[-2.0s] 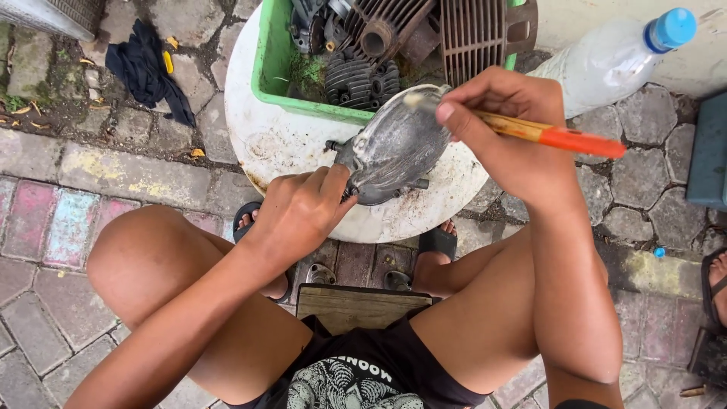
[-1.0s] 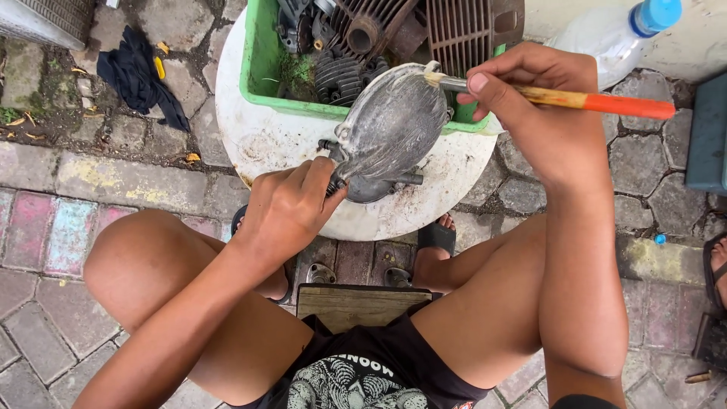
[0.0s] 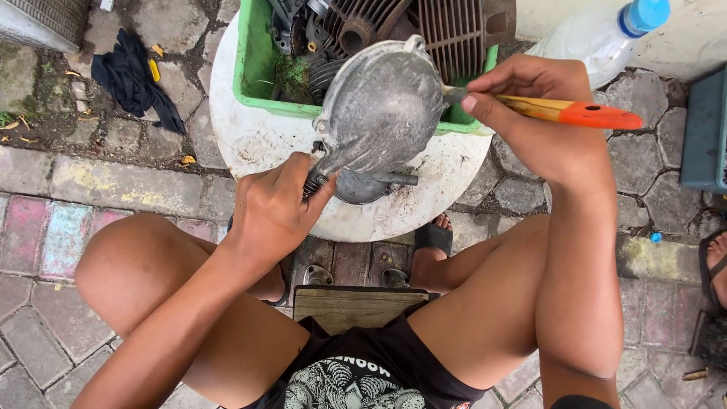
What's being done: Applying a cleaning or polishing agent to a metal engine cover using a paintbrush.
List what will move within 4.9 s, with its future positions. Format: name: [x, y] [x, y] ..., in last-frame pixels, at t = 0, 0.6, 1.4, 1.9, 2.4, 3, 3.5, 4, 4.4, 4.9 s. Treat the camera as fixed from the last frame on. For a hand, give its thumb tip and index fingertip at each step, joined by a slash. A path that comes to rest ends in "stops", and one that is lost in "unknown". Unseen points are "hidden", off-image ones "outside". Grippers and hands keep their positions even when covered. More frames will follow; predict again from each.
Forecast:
large gray metal engine cover: [383, 105] [351, 73] [354, 87] [350, 69] [339, 65] [356, 58] [356, 57] [352, 65] [352, 75] [340, 68]
paintbrush with orange-tipped wooden handle: [536, 108] [539, 108] [475, 159] [423, 188] [412, 170] [403, 187] [470, 163] [489, 163] [529, 130] [463, 176]
left hand: [332, 175]/[308, 171] [307, 148]/[282, 161] [316, 140]/[278, 175] [330, 153]/[300, 152] [334, 149]/[305, 152] [336, 149]/[307, 148] [336, 150]/[306, 151] [322, 157]/[296, 159] [312, 160]/[284, 176] [311, 155]/[289, 164]
right hand: [464, 98]/[471, 92] [460, 88]/[460, 92] [419, 136]/[411, 129] [374, 154]/[374, 149] [374, 130]/[376, 133] [365, 140]/[374, 161] [431, 104]/[435, 127] [419, 118]/[427, 141] [474, 77]/[477, 87] [394, 138]/[403, 151]

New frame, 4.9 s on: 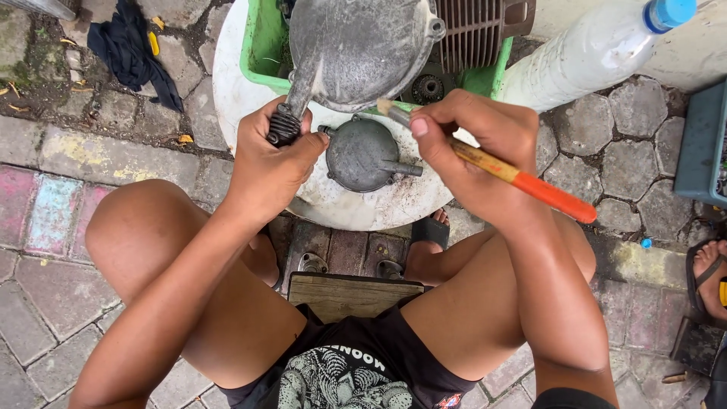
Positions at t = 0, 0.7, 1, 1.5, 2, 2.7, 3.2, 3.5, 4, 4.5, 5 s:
large gray metal engine cover: [360, 43] [356, 38] [352, 35] [371, 42] [362, 45] [348, 38] [373, 48] [379, 55] [393, 65] [385, 61] [383, 59]
paintbrush with orange-tipped wooden handle: [484, 160] [501, 139] [433, 182] [480, 160] [425, 194] [448, 181] [449, 161] [426, 183] [470, 159] [392, 199] [387, 201]
left hand: [323, 134]/[300, 141] [318, 129]/[297, 138] [313, 128]/[293, 138] [323, 134]/[310, 144] [316, 140]/[317, 141] [307, 137]/[297, 141] [318, 143]/[315, 143] [325, 144]/[323, 144] [330, 150]/[320, 149] [328, 150]/[329, 151] [333, 142]/[325, 152]
right hand: [415, 117]/[423, 132] [454, 79]/[461, 90] [377, 147]/[377, 137] [447, 93]/[444, 109] [382, 144]/[385, 151] [396, 135]/[395, 149] [403, 117]/[409, 114] [375, 151]/[381, 157] [422, 115]/[429, 117] [362, 163]/[366, 167] [355, 160]/[359, 160]

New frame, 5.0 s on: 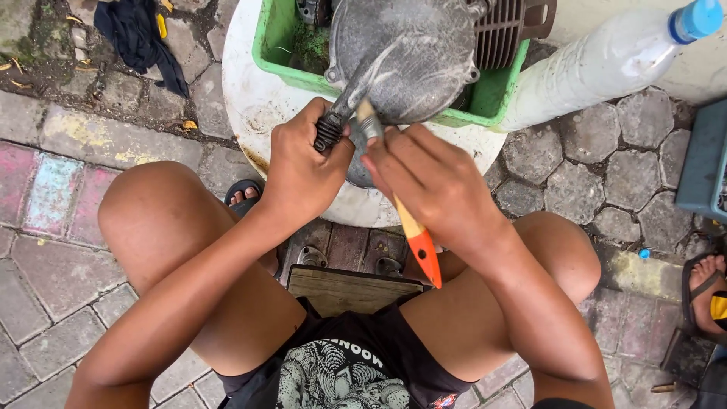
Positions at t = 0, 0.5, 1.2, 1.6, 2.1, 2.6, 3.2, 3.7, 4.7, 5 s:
large gray metal engine cover: [402, 52] [384, 47] [382, 50] [374, 43] [364, 37] [369, 41] [376, 37] [380, 43] [376, 49] [385, 54]
paintbrush with orange-tipped wooden handle: [400, 198] [402, 186] [397, 189] [395, 187] [448, 179] [480, 175] [526, 156] [564, 116] [571, 99] [530, 132]
left hand: [346, 135]/[338, 145] [336, 138]/[338, 139] [333, 140]/[335, 142] [328, 136]/[331, 136] [321, 140]/[324, 136] [323, 143]/[324, 141] [331, 147]/[329, 145] [332, 148]/[328, 150] [322, 147]/[318, 145] [328, 151]/[324, 140]
right hand: [369, 154]/[374, 154] [372, 143]/[372, 137] [364, 142]/[368, 142] [366, 137]/[373, 140] [409, 126]/[417, 129] [441, 124]/[434, 132] [469, 103]/[467, 117] [504, 70]/[498, 81] [506, 60]/[505, 67] [454, 101]/[460, 104]

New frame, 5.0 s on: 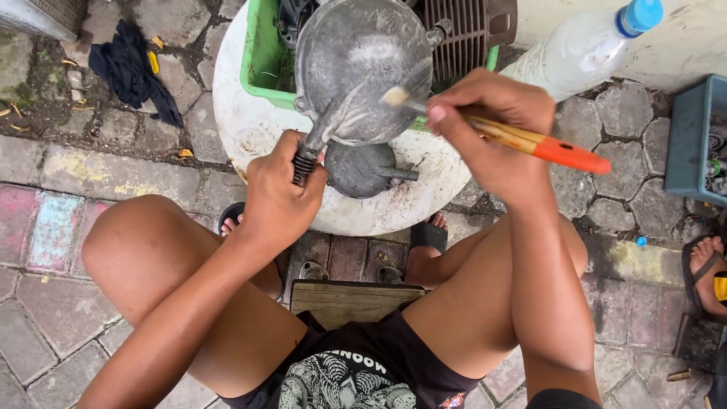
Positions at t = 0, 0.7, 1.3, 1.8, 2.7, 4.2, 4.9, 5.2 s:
large gray metal engine cover: [363, 72] [381, 70] [398, 77] [397, 84] [391, 81] [390, 121] [391, 128] [382, 123]
paintbrush with orange-tipped wooden handle: [498, 132] [484, 145] [446, 171] [495, 138] [465, 169] [425, 155] [469, 67] [476, 48]
left hand: [317, 164]/[313, 154] [333, 162]/[330, 159] [344, 164]/[339, 147] [345, 169]/[337, 149] [336, 167]/[331, 149] [312, 182]/[337, 174] [301, 186]/[331, 176] [294, 184]/[320, 180]
right hand: [427, 109]/[433, 111] [436, 109]/[431, 119] [396, 154]/[402, 145] [461, 94]/[454, 98] [403, 161]/[396, 152] [375, 128]/[376, 127] [408, 55]/[413, 81] [439, 36]/[471, 85]

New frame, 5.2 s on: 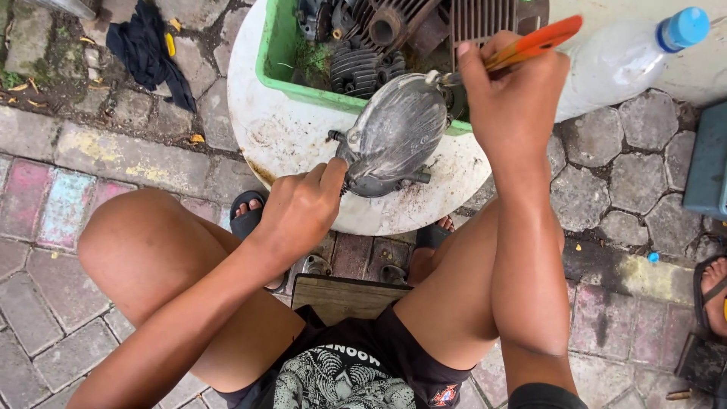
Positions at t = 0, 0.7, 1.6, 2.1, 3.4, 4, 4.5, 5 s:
large gray metal engine cover: [398, 127] [378, 82] [369, 68] [367, 71] [395, 145] [388, 177] [376, 96] [423, 134]
paintbrush with orange-tipped wooden handle: [503, 56] [561, 56] [576, 72] [562, 83] [535, 132] [511, 198] [614, 161] [495, 191]
left hand: [303, 184]/[330, 182] [298, 167]/[300, 156] [310, 156]/[302, 165] [312, 158]/[302, 171] [306, 182]/[289, 193] [303, 210]/[314, 207] [312, 170]/[307, 157] [318, 183]/[345, 187]
right hand: [464, 41]/[495, 94] [506, 29]/[513, 61] [539, 16]/[532, 41] [526, 36]/[512, 35] [505, 103]/[517, 156] [500, 142]/[490, 196] [597, 109]/[541, 125] [460, 149]/[457, 149]

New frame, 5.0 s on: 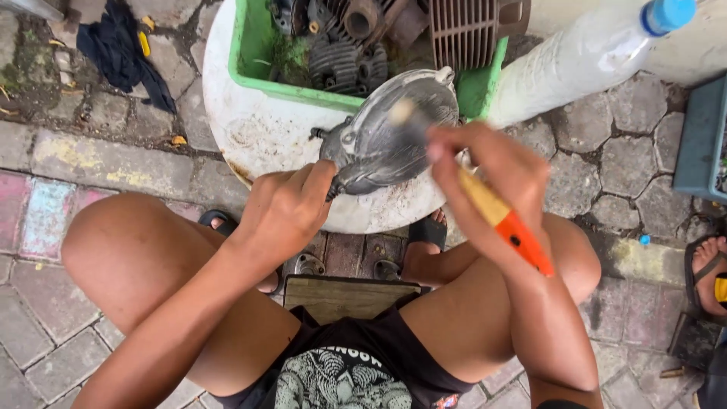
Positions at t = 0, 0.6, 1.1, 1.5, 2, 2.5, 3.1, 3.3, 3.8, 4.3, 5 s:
large gray metal engine cover: [400, 128] [398, 127] [392, 109] [389, 99] [392, 96] [388, 82] [378, 71] [380, 75] [362, 78] [359, 73] [340, 65]
paintbrush with orange-tipped wooden handle: [474, 190] [476, 167] [493, 175] [517, 181] [454, 220] [394, 225] [394, 218] [383, 227] [374, 227] [407, 219] [387, 215]
left hand: [292, 185]/[320, 188] [291, 187]/[322, 188] [320, 180]/[318, 166] [321, 172]/[319, 175] [329, 174]/[331, 179] [336, 169]/[324, 185] [323, 162]/[319, 167] [319, 164]/[316, 165] [310, 170]/[304, 174] [317, 167]/[317, 164] [303, 160]/[308, 158]
right hand: [436, 146]/[432, 146] [446, 113]/[437, 121] [443, 127]/[435, 132] [487, 125]/[478, 123] [411, 179]/[407, 177] [359, 194]/[356, 191] [353, 193]/[353, 177] [338, 193]/[343, 179] [329, 200]/[329, 187] [373, 170]/[381, 182] [356, 169]/[346, 175]

